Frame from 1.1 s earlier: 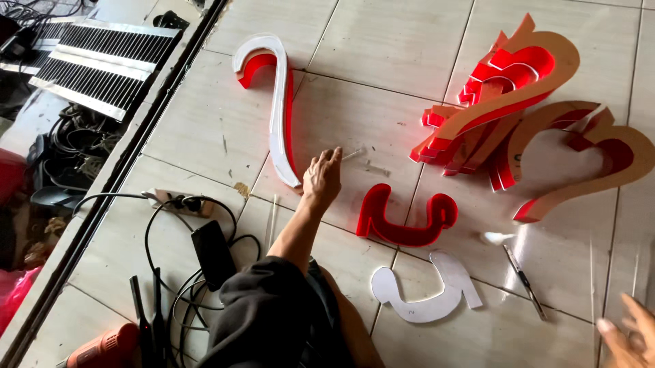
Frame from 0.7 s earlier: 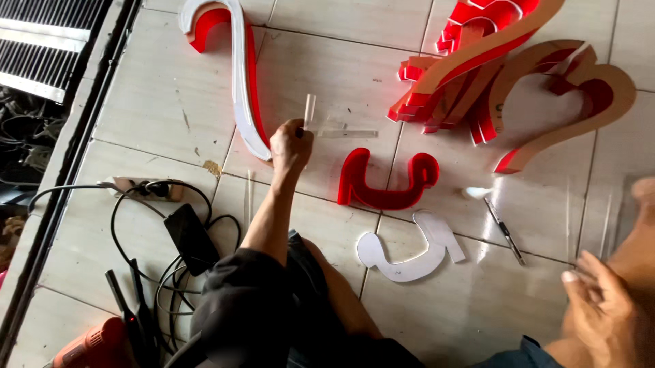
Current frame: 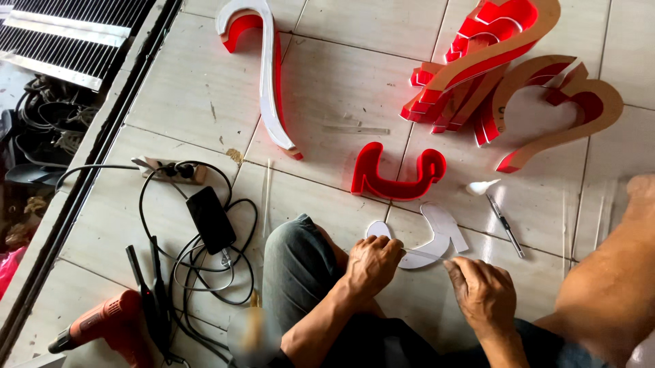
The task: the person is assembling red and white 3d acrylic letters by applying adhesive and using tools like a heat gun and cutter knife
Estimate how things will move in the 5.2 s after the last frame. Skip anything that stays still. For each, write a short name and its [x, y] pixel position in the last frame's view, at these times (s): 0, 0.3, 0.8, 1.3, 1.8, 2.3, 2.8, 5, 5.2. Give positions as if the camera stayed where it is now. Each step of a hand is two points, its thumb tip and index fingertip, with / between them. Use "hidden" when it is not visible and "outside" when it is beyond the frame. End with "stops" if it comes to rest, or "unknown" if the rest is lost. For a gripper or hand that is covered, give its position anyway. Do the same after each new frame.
clear acrylic strip: [422, 254] [409, 226] [407, 234] [404, 207] [405, 191] [393, 184] hidden [357, 184] [357, 184]
orange heat gun: [107, 321] [107, 321] [107, 321] [107, 321] [107, 321] [107, 321] [107, 321] [86, 303] [95, 276]
left hand: [402, 252]/[394, 251] [385, 220]/[377, 219] [381, 230]/[376, 226] [376, 204]/[378, 199] [371, 191]/[379, 192] [351, 185]/[359, 181] [304, 206]/[317, 206] [125, 320]/[111, 328] [141, 291]/[127, 301]
right hand: [446, 265]/[454, 262] [437, 243]/[439, 233] [432, 246]/[437, 239] [438, 222]/[435, 214] [438, 200]/[426, 199] [435, 212]/[433, 188] [485, 274]/[484, 253] unknown

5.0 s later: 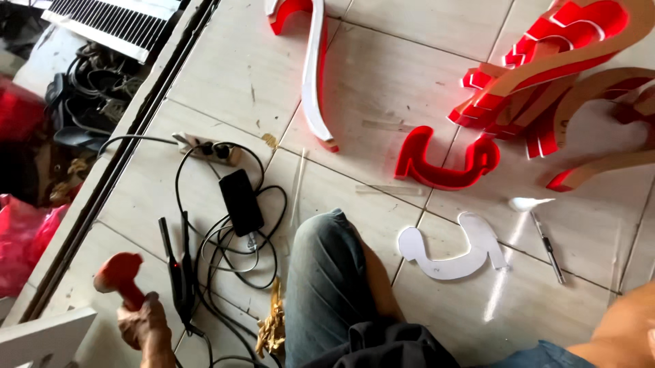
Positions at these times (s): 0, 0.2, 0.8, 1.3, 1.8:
clear acrylic strip: [389, 190] [389, 190] [389, 190] [404, 194] [418, 207]
orange heat gun: [120, 275] [133, 254] [384, 188] [365, 181] [376, 194]
left hand: [155, 296]/[140, 301] [174, 274]/[160, 281] [368, 231]/[350, 230] [359, 226]/[351, 226] [366, 240]/[354, 239]

